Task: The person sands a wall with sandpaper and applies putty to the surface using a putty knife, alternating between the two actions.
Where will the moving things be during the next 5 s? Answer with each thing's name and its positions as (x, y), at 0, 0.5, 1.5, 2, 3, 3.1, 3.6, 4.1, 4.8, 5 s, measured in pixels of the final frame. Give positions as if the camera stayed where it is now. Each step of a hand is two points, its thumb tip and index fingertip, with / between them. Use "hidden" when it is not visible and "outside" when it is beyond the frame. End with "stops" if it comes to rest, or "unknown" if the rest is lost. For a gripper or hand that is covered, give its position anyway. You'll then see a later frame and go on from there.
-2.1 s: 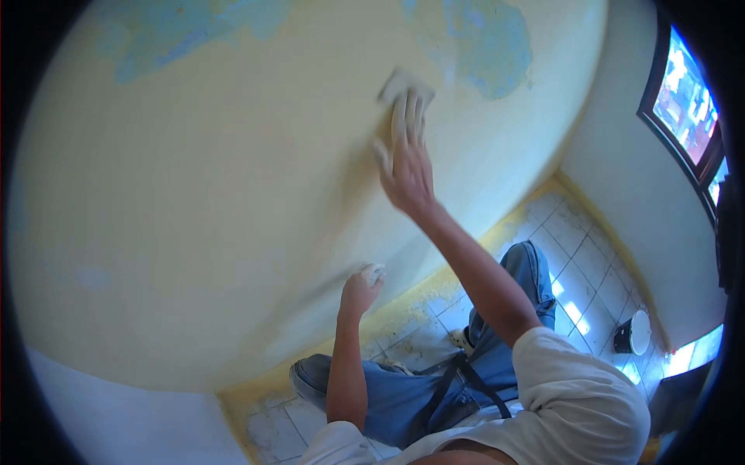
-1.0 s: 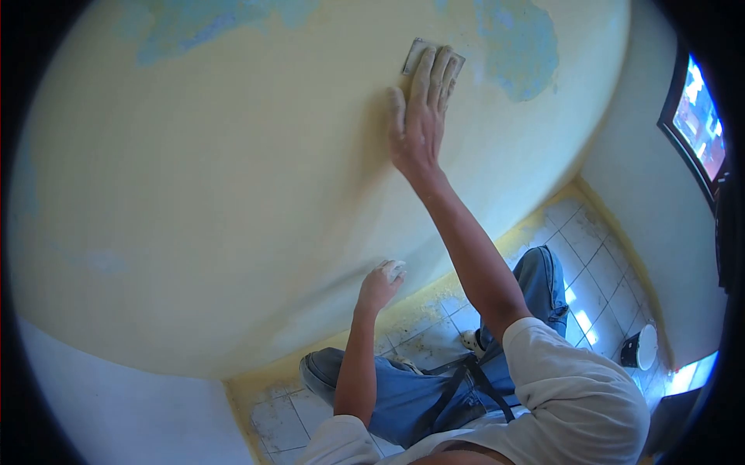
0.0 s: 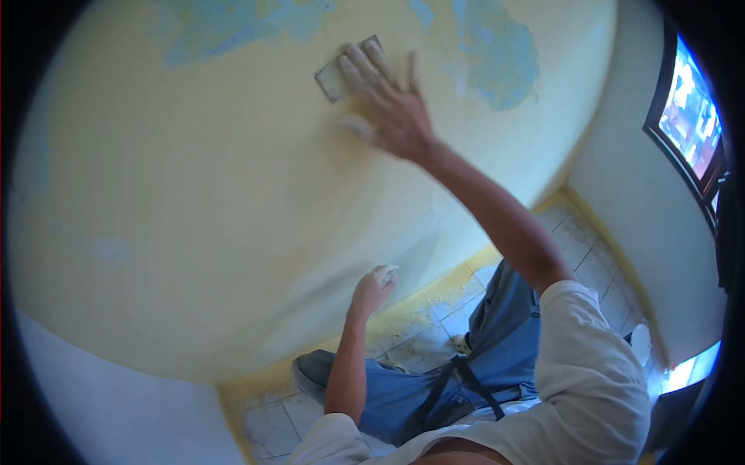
small folded piece of sandpaper: (352, 69) (367, 47) (420, 100) (413, 107) (364, 83) (365, 77) (359, 60) (411, 70) (433, 149) (424, 99)
left hand: (395, 277)/(395, 268) (400, 264)/(402, 254) (402, 256)/(403, 246) (402, 262)/(401, 255) (401, 273)/(400, 266) (401, 273)/(399, 265) (395, 279)/(392, 272) (384, 282)/(381, 275) (387, 276)/(383, 267) (387, 282)/(384, 274)
right hand: (345, 110)/(362, 46) (356, 97)/(363, 39) (401, 148)/(421, 101) (387, 155)/(409, 108) (329, 128)/(350, 74) (324, 112)/(351, 54) (321, 107)/(349, 50) (374, 100)/(407, 61) (403, 170)/(432, 138) (376, 126)/(410, 89)

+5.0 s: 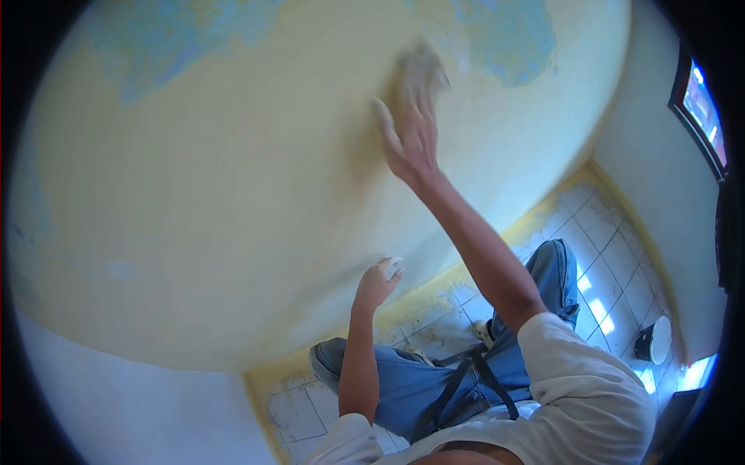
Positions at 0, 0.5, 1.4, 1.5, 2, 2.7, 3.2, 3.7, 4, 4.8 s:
small folded piece of sandpaper: (425, 69) (446, 105) (484, 97) (507, 100) (503, 93) (484, 107) (487, 92) (487, 98) (492, 80) (484, 87)
left hand: (401, 272)/(398, 262) (403, 266)/(399, 256) (423, 269)/(423, 260) (424, 272)/(424, 261) (492, 151)/(503, 132) (502, 142)/(491, 102) (511, 121)/(488, 82) (508, 128)/(493, 86) (513, 118)/(496, 75) (510, 119)/(488, 79)
right hand: (370, 105)/(407, 57) (400, 132)/(440, 92) (450, 132)/(479, 93) (470, 119)/(501, 95) (490, 120)/(506, 89) (534, 139)/(531, 119) (543, 135)/(537, 121) (528, 143)/(518, 131) (531, 142)/(521, 131) (540, 139)/(531, 128)

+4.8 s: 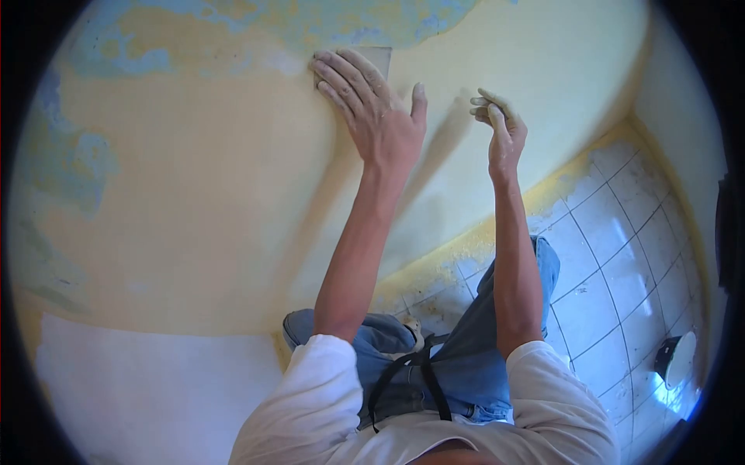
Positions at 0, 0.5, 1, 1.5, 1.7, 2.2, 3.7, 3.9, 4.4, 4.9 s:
small folded piece of sandpaper: (354, 67) (367, 103) (387, 133) (385, 124) (382, 86) (374, 93) (350, 110) (333, 90) (346, 97) (360, 125)
left hand: (419, 93)/(349, 59) (426, 121)/(359, 93) (435, 148)/(379, 116) (425, 146)/(380, 108) (437, 129)/(399, 80) (376, 132)/(384, 77) (374, 173)/(377, 122) (371, 144)/(363, 83) (356, 140)/(356, 80) (364, 168)/(373, 105)
right hand: (495, 105)/(481, 91) (500, 102)/(487, 88) (502, 97)/(488, 83) (498, 104)/(484, 88) (500, 103)/(487, 87) (527, 119)/(509, 84) (471, 118)/(455, 104) (478, 112)/(462, 96) (479, 111)/(463, 96) (474, 114)/(458, 101)

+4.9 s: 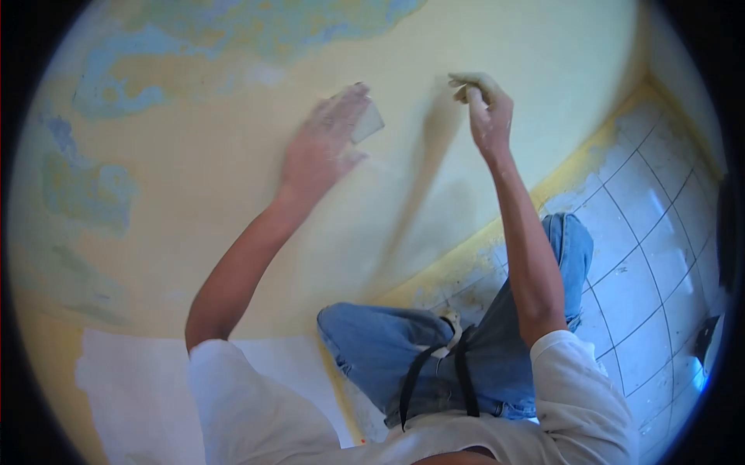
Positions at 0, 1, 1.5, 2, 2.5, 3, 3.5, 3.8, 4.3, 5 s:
small folded piece of sandpaper: (355, 117) (362, 131) (369, 117) (377, 123) (483, 212) (434, 236) (427, 243) (431, 241) (454, 230) (400, 107)
left hand: (367, 159)/(363, 95) (348, 150)/(364, 119) (341, 184)/(340, 156) (406, 253)/(401, 238) (412, 256)/(410, 240) (437, 249)/(439, 242) (426, 254)/(415, 241) (425, 254)/(408, 240) (456, 249)/(433, 219) (400, 249)/(396, 225)
right hand: (472, 87)/(453, 76) (380, 147)/(365, 129) (372, 146)/(383, 117) (374, 143)/(378, 118) (497, 215)/(497, 201) (442, 238)/(442, 227) (428, 239)/(426, 214) (434, 245)/(430, 206) (457, 226)/(456, 226) (414, 133)/(395, 104)

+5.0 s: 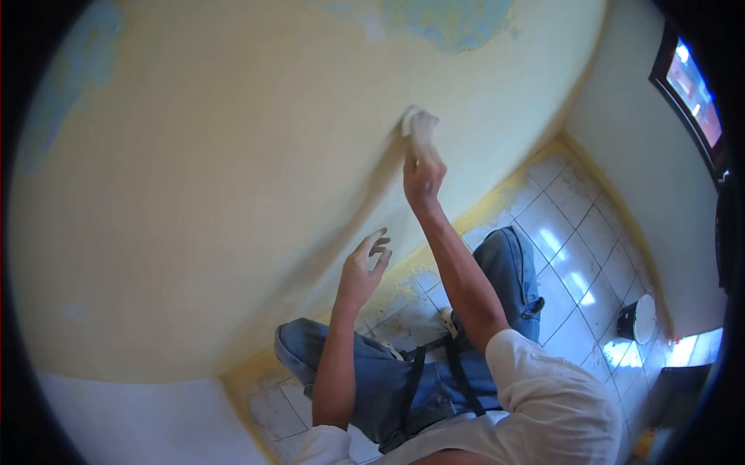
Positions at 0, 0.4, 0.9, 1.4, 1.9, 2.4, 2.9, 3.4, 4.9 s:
small folded piece of sandpaper: (418, 123) (439, 117) (424, 123) (392, 111) (433, 199) (429, 174) (422, 223) (440, 204) (428, 207)
left hand: (389, 255)/(384, 232) (388, 259)/(384, 237) (388, 246)/(382, 224) (374, 254)/(366, 235) (376, 259)/(370, 241) (370, 266)/(363, 251) (387, 255)/(386, 240) (412, 265)/(406, 257) (413, 220)/(405, 204)
right hand: (419, 149)/(419, 119) (429, 142)/(436, 115) (418, 142)/(410, 119) (394, 130)/(384, 109) (436, 201)/(441, 190) (431, 178)/(432, 172) (423, 229)/(427, 220) (439, 214)/(445, 199) (421, 219)/(432, 203)

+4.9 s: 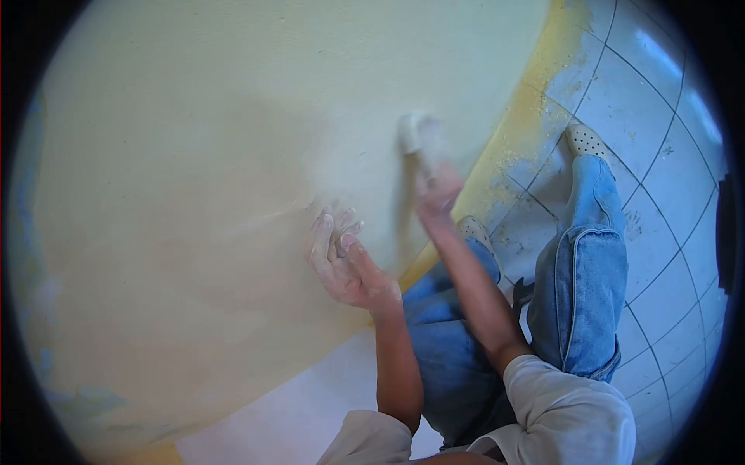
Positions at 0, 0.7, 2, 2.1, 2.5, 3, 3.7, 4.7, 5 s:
small folded piece of sandpaper: (419, 133) (402, 118) (403, 111) (375, 129) (424, 105) (431, 102) (399, 115) (382, 95) (407, 85)
left hand: (345, 239)/(323, 220) (351, 222)/(324, 205) (362, 210)/(336, 192) (357, 212)/(331, 194) (358, 209)/(332, 193) (359, 205)/(331, 188) (357, 201)/(327, 187) (364, 199)/(332, 183) (368, 193)/(337, 175)
right hand: (421, 153)/(417, 126) (407, 147)/(394, 127) (411, 152)/(404, 117) (401, 149)/(381, 122) (426, 135)/(418, 108) (433, 136)/(431, 105) (395, 154)/(376, 134) (408, 130)/(382, 98) (426, 126)/(407, 93)

